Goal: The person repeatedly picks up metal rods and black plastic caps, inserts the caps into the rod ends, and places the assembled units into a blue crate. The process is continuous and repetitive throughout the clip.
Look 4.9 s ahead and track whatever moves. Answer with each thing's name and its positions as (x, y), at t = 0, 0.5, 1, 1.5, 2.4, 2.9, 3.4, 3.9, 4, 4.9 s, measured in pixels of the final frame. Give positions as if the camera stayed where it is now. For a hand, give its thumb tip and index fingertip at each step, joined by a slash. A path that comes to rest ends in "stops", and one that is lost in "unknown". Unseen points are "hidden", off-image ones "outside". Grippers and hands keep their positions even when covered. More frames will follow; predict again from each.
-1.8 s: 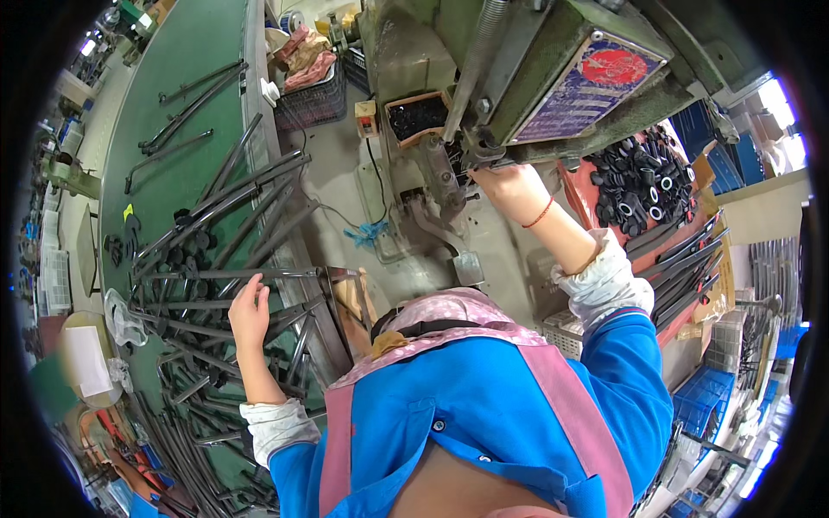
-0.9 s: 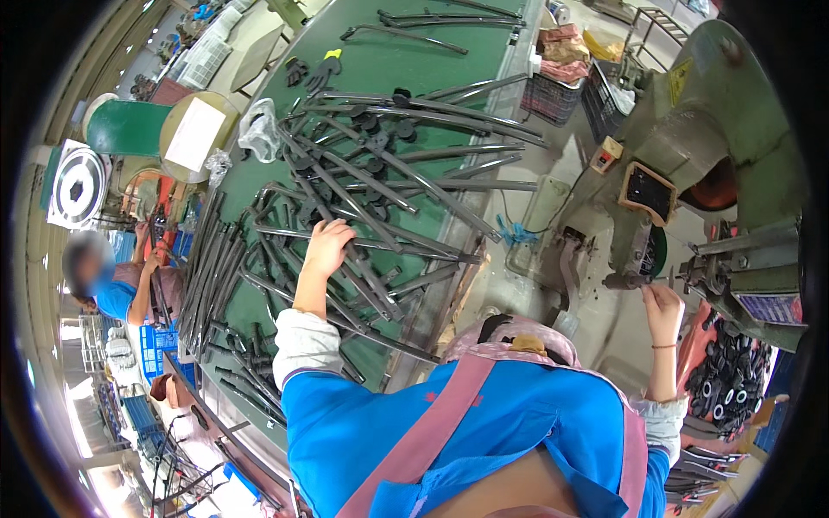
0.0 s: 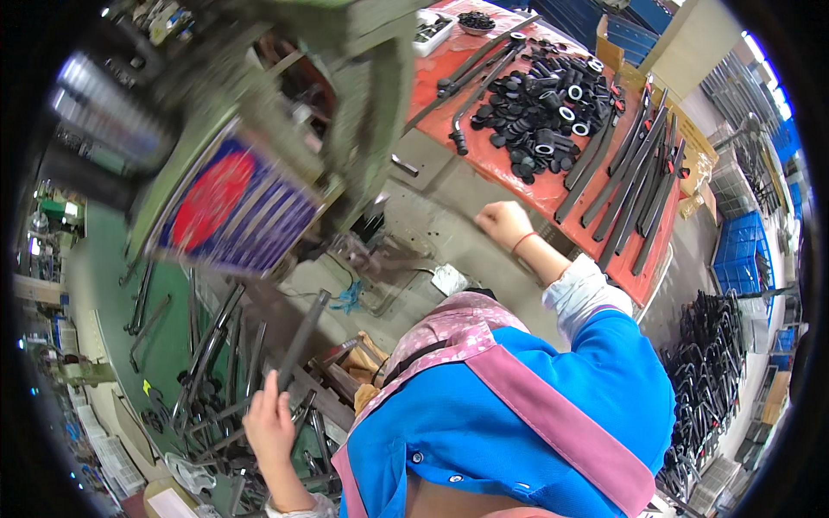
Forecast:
bent metal tube with round black bracket: (278, 382) (364, 321) (372, 307) (338, 361) (291, 349) (285, 350) (272, 361) (275, 361) (274, 362) (298, 414)
black plastic hinge joint with white ring: hidden hidden (499, 169) (437, 215) (374, 237) (380, 237) (399, 213) (392, 214) (386, 221) (390, 280)
left hand: (283, 395)/(271, 371) (371, 330)/(361, 306) (386, 305)/(370, 295) (356, 354)/(338, 342) (303, 337)/(299, 331) (303, 327)/(302, 327) (308, 305)/(308, 307) (322, 320)/(306, 304) (319, 321)/(303, 304) (346, 372)/(329, 359)
right hand: (480, 220)/(482, 219) (548, 155)/(533, 132) (510, 165)/(488, 145) (433, 204)/(417, 201) (364, 216)/(354, 212) (375, 220)/(359, 211) (411, 219)/(389, 200) (400, 197)/(381, 193) (387, 199)/(377, 197) (320, 195)/(319, 188)

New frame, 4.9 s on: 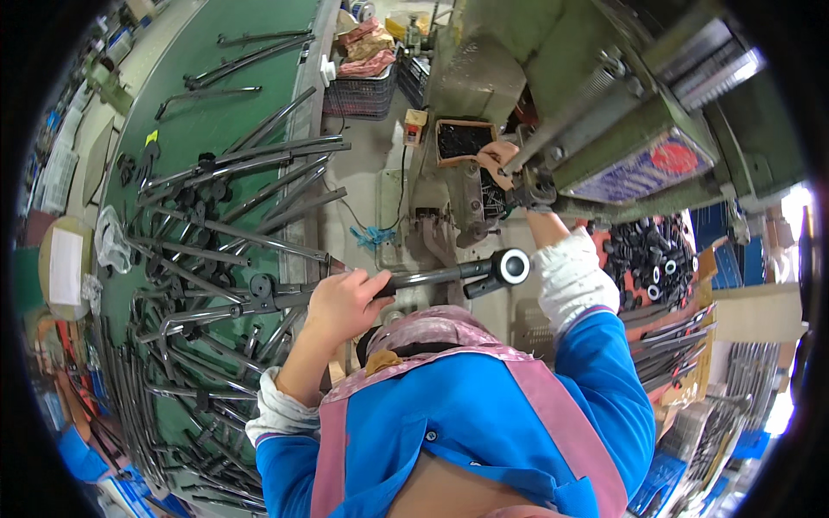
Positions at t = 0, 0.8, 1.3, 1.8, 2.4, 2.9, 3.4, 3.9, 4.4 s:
bent metal tube with round black bracket: (308, 295) (326, 323) (321, 325) (325, 305) (288, 295) (282, 280) (265, 281) (257, 293) (240, 266)
black plastic hinge joint with white ring: (501, 269) (499, 251) (494, 262) (504, 275) (477, 306) (451, 298) (427, 289) (420, 297) (438, 293)
bent dark metal tube: hidden hidden hidden hidden hidden hidden (220, 426) (206, 423) (280, 359)
left hand: (388, 300)/(386, 278) (403, 309)/(392, 291) (395, 316)/(387, 295) (397, 310)/(395, 286) (376, 319)/(376, 296) (249, 441)/(244, 431) (242, 437)/(228, 425) (223, 421)/(213, 412) (329, 337)/(323, 313)
right hand: (484, 157)/(486, 151) (468, 142)/(465, 138) (496, 168)/(492, 161) (505, 213)/(496, 214) (479, 312)/(473, 289) (451, 294)/(448, 282) (422, 281)/(420, 268) (421, 291)/(415, 278) (440, 284)/(430, 269)

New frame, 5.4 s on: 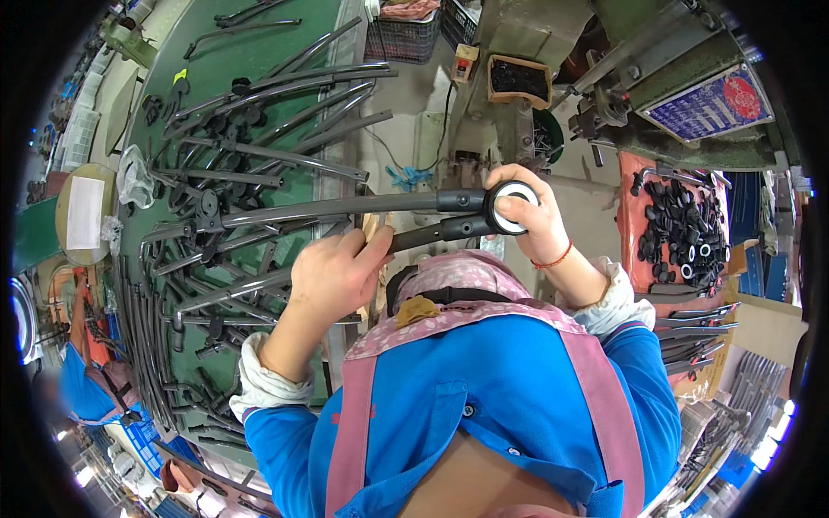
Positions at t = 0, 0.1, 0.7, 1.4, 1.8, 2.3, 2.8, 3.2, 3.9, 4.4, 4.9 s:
bent metal tube with round black bracket: (291, 211) (294, 223) (350, 201) (378, 114) (375, 117) (358, 123) (362, 116) (348, 129) (389, 231) (394, 241) (385, 234)
black plastic hinge joint with white ring: (499, 210) (500, 212) (539, 204) (578, 162) (566, 153) (563, 155) (572, 152) (555, 153) (577, 249) (582, 227) (581, 236)
bent dark metal tube: (317, 268) (320, 267) (368, 242) (432, 146) (428, 143) (416, 153) (408, 149) (399, 151) (424, 265) (439, 269) (431, 263)
left hand: (383, 259)/(385, 237) (392, 261)/(395, 236) (357, 232)/(350, 176) (427, 141)/(453, 107) (422, 145)/(446, 111) (411, 155)/(436, 110) (395, 151)/(412, 115) (392, 154)/(408, 117) (422, 265)/(439, 228) (435, 271)/(446, 230) (425, 259)/(442, 224)
right hand: (499, 203)/(487, 186) (501, 207)/(488, 191) (542, 203)/(526, 181) (585, 149)/(586, 131) (576, 128)/(575, 112) (579, 135)/(580, 118) (583, 134)/(584, 119) (590, 129)/(591, 112) (525, 93)/(527, 89) (509, 85)/(515, 84) (538, 101)/(534, 100)

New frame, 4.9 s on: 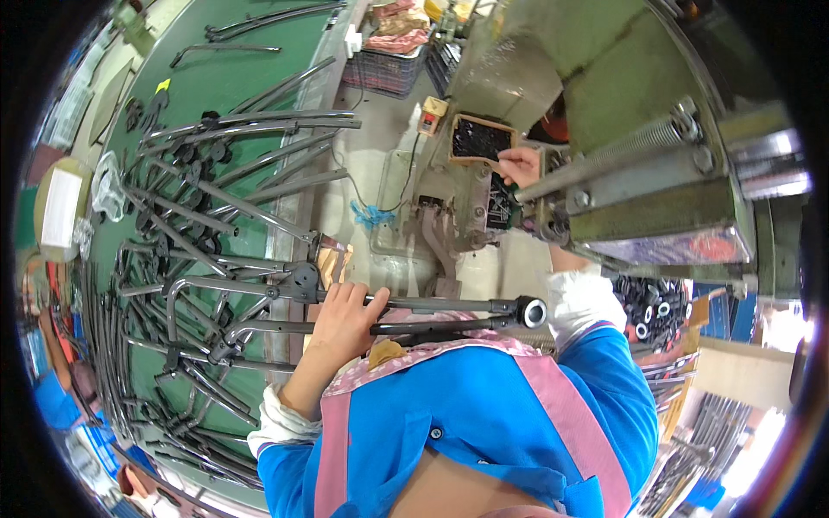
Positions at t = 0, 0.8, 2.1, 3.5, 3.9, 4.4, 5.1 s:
bent metal tube with round black bracket: (328, 297) (321, 282) (468, 318) (504, 344) stops
black plastic hinge joint with white ring: (522, 313) (512, 331) (589, 361) (620, 360) (620, 360) (617, 359) (619, 366)
bent dark metal tube: (369, 329) (359, 321) (477, 347) (489, 369) (489, 370) (487, 365) (476, 364)
curved flat dark bar: hidden hidden (648, 366) (602, 338) (587, 341) stops
left hand: (365, 323)/(383, 292) (349, 312)/(376, 287) (420, 315)/(446, 303) (459, 368)/(487, 337) (466, 368)/(492, 329) (509, 327)/(501, 308) (499, 323)/(494, 308)
right hand: (502, 164)/(499, 162) (511, 239)/(514, 224) (537, 365)/(552, 342) (553, 325)/(553, 311) (538, 335)/(535, 320) (536, 332)/(534, 316) (549, 357)/(552, 325)

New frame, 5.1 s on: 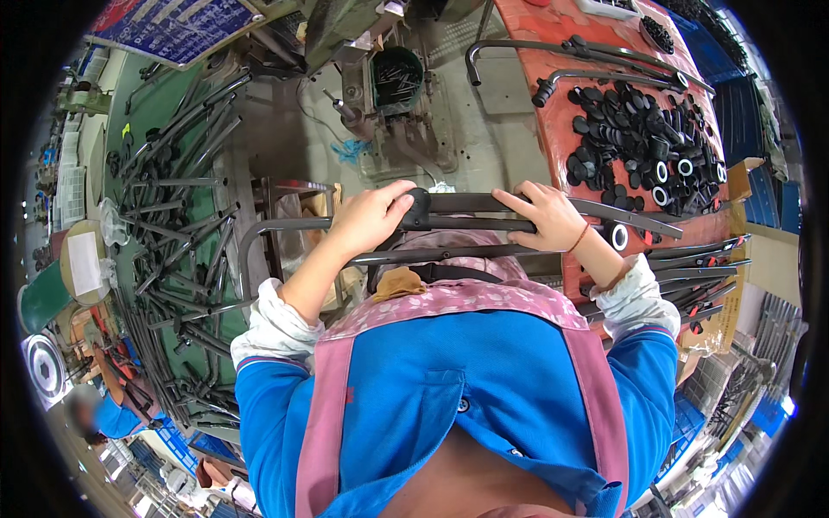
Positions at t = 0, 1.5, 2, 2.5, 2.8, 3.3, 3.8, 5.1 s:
bent metal tube with round black bracket: (427, 223) (349, 117) (362, 116) (362, 121) (360, 120) (356, 118) (336, 116) (439, 210)
black plastic hinge joint with white ring: (614, 236) hidden hidden hidden (582, 202) (580, 221) (590, 230) hidden
bent dark metal tube: (402, 255) (339, 174) (347, 177) (346, 180) (337, 177) (334, 159) (338, 159) (460, 237)
curved flat dark bar: (551, 205) (493, 90) (507, 94) (500, 108) (498, 131) (507, 146) (534, 161) (585, 198)
left hand: (411, 199)/(410, 185) (321, 88)/(318, 101) (330, 96)/(327, 95) (340, 92)/(334, 103) (343, 92)/(324, 96) (296, 158)/(304, 93) (282, 150)/(295, 97) (425, 204)/(418, 169)
right hand: (514, 235)/(494, 190) (471, 132)/(439, 82) (474, 138)/(440, 88) (469, 150)/(437, 92) (466, 160)/(443, 99) (459, 165)/(434, 102) (452, 169)/(425, 104) (615, 142)/(619, 138)

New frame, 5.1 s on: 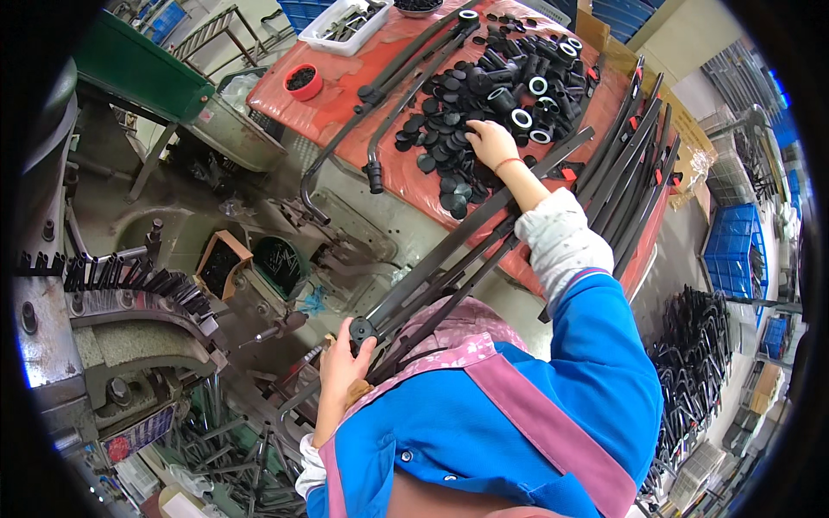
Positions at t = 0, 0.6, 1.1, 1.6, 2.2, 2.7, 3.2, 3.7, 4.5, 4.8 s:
bent metal tube with round black bracket: (386, 333) (376, 332) (373, 328) (371, 336) (374, 337) (382, 331) (382, 321) (370, 220) (385, 109) (376, 82)
black plastic hinge joint with white ring: hidden hidden (465, 252) (457, 273) (458, 275) (497, 242) (514, 222) (530, 60) (479, 20) (467, 35)
bent dark metal tube: (417, 337) (407, 342) (389, 354) (386, 363) (391, 357) (407, 340) (408, 330) (397, 239) (403, 118) (407, 105)
curved flat dark bar: (477, 220) (454, 230) (420, 258) (412, 274) (415, 273) (450, 243) (463, 227) (466, 81) (441, 33) (424, 41)
round black plastic cap: hidden (470, 137) (363, 315) (358, 327) (358, 330) (365, 328) (362, 320) (354, 222) (374, 105) (352, 100)
left hand: (372, 341)/(349, 317) (374, 336)/(351, 314) (376, 329)/(355, 309) (383, 332)/(357, 308) (385, 333)/(358, 309) (380, 335)/(356, 312) (362, 312)/(352, 303) (349, 284)/(330, 267) (366, 347)/(348, 338) (350, 350)/(335, 338)
right hand: (466, 137)/(467, 129) (466, 141)/(476, 131) (385, 310)/(377, 295) (376, 315)/(372, 302) (373, 314)/(375, 305) (368, 318)/(369, 299) (453, 299)/(402, 260) (449, 176)/(397, 155) (443, 83)/(406, 69) (325, 149)/(321, 145)

